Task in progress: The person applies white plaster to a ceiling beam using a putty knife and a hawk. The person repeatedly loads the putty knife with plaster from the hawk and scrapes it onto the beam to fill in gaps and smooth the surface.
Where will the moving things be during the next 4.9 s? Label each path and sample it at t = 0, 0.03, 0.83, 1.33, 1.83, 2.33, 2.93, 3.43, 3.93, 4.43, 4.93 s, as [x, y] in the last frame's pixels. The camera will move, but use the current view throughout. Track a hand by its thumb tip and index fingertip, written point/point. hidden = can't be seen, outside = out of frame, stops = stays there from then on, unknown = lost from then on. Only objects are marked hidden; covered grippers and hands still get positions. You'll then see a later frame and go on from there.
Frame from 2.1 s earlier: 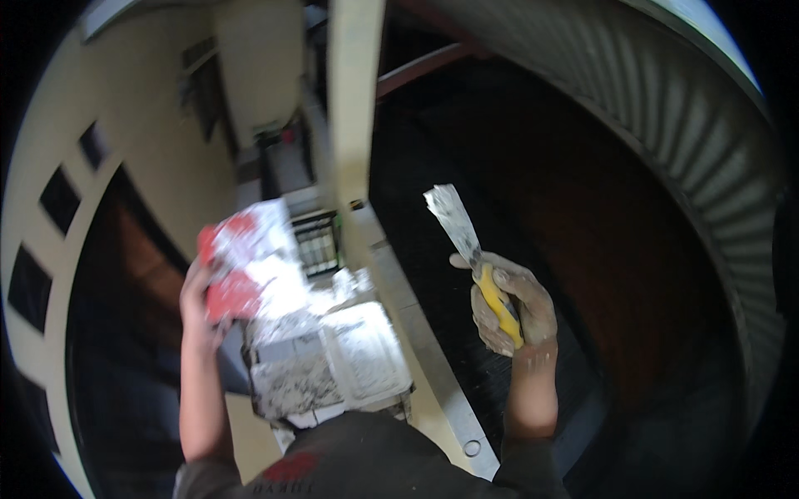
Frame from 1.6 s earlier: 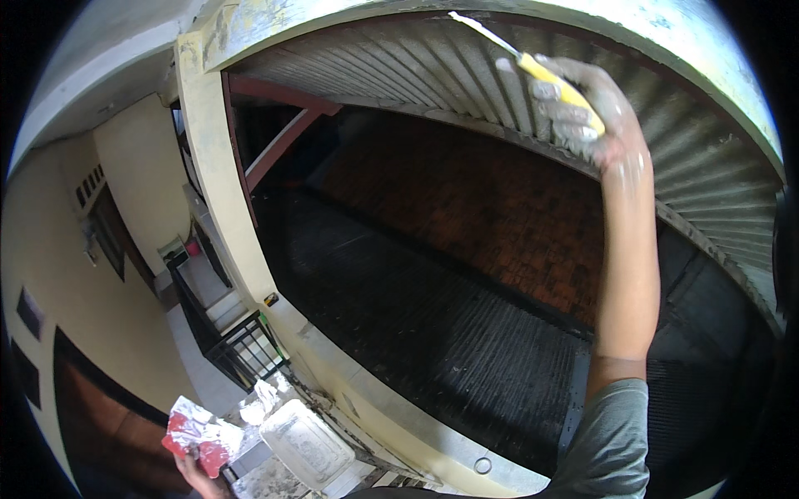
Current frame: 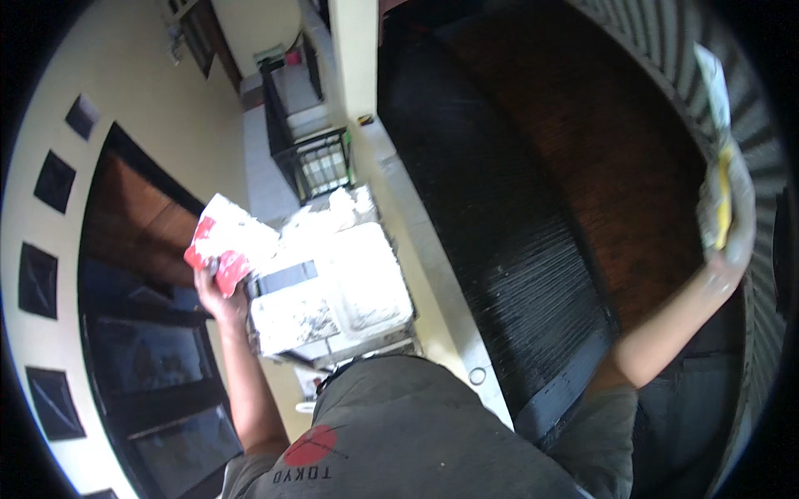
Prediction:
red plastic plaster hawk: [231, 242] [229, 244] [237, 212] [238, 226] [246, 273] [246, 262] [244, 259] [245, 254] stops
yellow-handled putty knife: [723, 147] [700, 157] [371, 279] [344, 272] [351, 277] [337, 276] [700, 108] hidden hidden hidden hidden
left hand: [207, 266]/[208, 248] [206, 266]/[207, 248] [232, 260]/[211, 227] [239, 270]/[230, 248] [242, 289]/[233, 265] [232, 290]/[230, 271] [226, 285]/[213, 262] [226, 274]/[219, 256] stops
right hand: [728, 168]/[710, 137] [705, 178]/[688, 148] [395, 289]/[375, 275] [360, 283]/[338, 278] [368, 289]/[347, 271] [353, 296]/[336, 269] [718, 138]/[683, 94] unknown

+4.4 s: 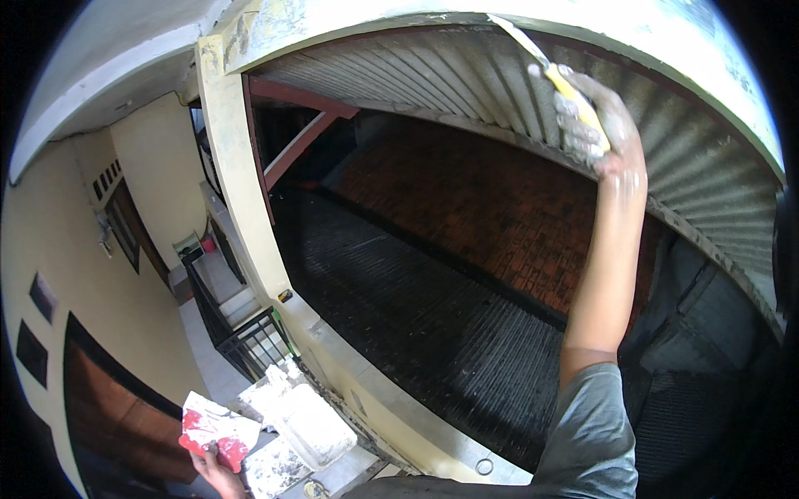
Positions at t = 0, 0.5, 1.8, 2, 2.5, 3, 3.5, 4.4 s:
yellow-handled putty knife: [551, 71] [484, 51] [550, 47] [565, 85] [509, 47] [561, 58] [498, 48] [479, 66]
right hand: [568, 72]/[538, 72] [495, 53]/[476, 58] [567, 48]/[545, 55] [581, 79]/[555, 88] [516, 42]/[497, 52] [572, 60]/[559, 67] [505, 43]/[488, 54] [493, 67]/[471, 73]

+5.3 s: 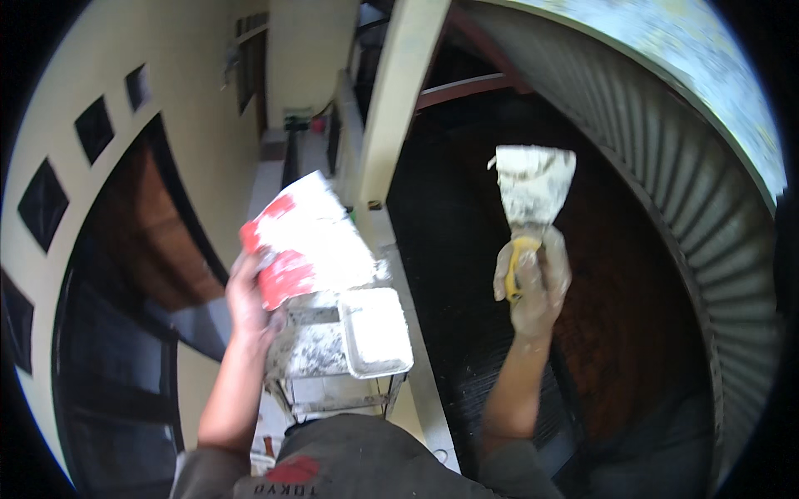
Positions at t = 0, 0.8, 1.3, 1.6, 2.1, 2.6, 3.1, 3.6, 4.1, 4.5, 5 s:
red plastic plaster hawk: [307, 243] [328, 246] [301, 229] [310, 249] [323, 260] [317, 258] [299, 237] [312, 255] [341, 268] [272, 254] [251, 269]
yellow-handled putty knife: [527, 227] [416, 298] [451, 300] [422, 321] [388, 329] [379, 340] [414, 337] [409, 332] [417, 320] [575, 273] [673, 137]
left hand: [259, 255]/[270, 238] [285, 266]/[295, 226] [268, 260]/[263, 214] [274, 266]/[283, 231] [281, 277]/[293, 240] [273, 278]/[283, 232] [265, 271]/[252, 225] [274, 275]/[265, 255] [303, 292]/[305, 276] [241, 268]/[238, 238] [227, 276]/[228, 257]
right hand: [536, 247]/[522, 224] [416, 317]/[412, 294] [446, 319]/[443, 301] [441, 319]/[413, 333] [408, 325]/[387, 358] [392, 326]/[374, 350] [425, 356]/[420, 353] [419, 345]/[412, 348] [419, 340]/[413, 342] [585, 287]/[555, 282] [678, 141]/[661, 144]

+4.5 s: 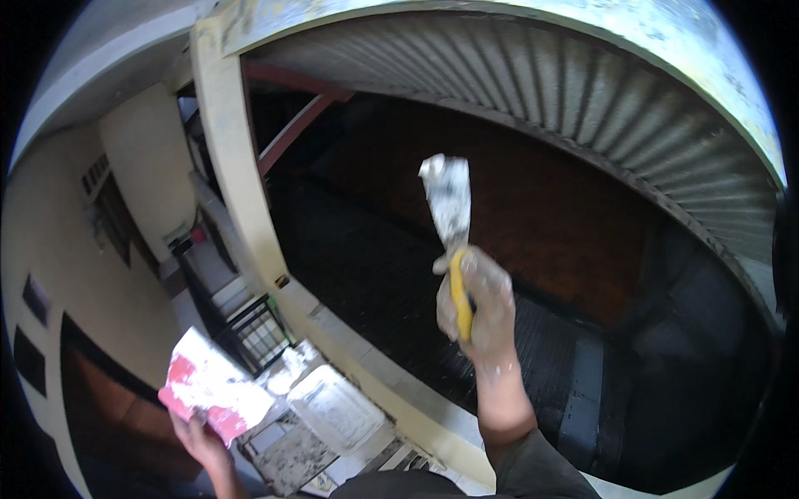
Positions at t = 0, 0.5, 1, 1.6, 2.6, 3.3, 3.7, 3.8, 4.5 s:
red plastic plaster hawk: [213, 387] [211, 407] [210, 415] [212, 413] stops
yellow-handled putty knife: [456, 247] [488, 55] [479, 45] [501, 31] [480, 39] [530, 48] [473, 47] [483, 37] [533, 28]
left hand: [197, 413]/[179, 388] [197, 424]/[187, 407] [199, 434]/[191, 420] stops
right hand: [473, 253]/[443, 268] [495, 55]/[480, 70] [482, 43]/[471, 56] [508, 29]/[498, 40] [482, 37]/[472, 50] [538, 49]/[527, 61] [479, 46]/[474, 61] [485, 36]/[479, 50] [545, 25]/[537, 40]

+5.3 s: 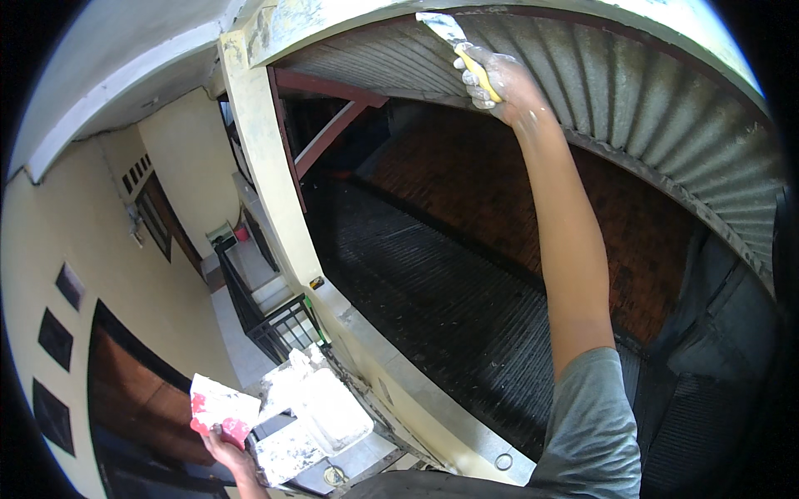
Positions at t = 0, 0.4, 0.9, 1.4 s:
yellow-handled putty knife: [459, 50] [462, 33] [512, 30] [585, 98]
right hand: [461, 48]/[459, 67] [467, 29]/[460, 39] [520, 29]/[509, 43] [600, 101]/[578, 120]

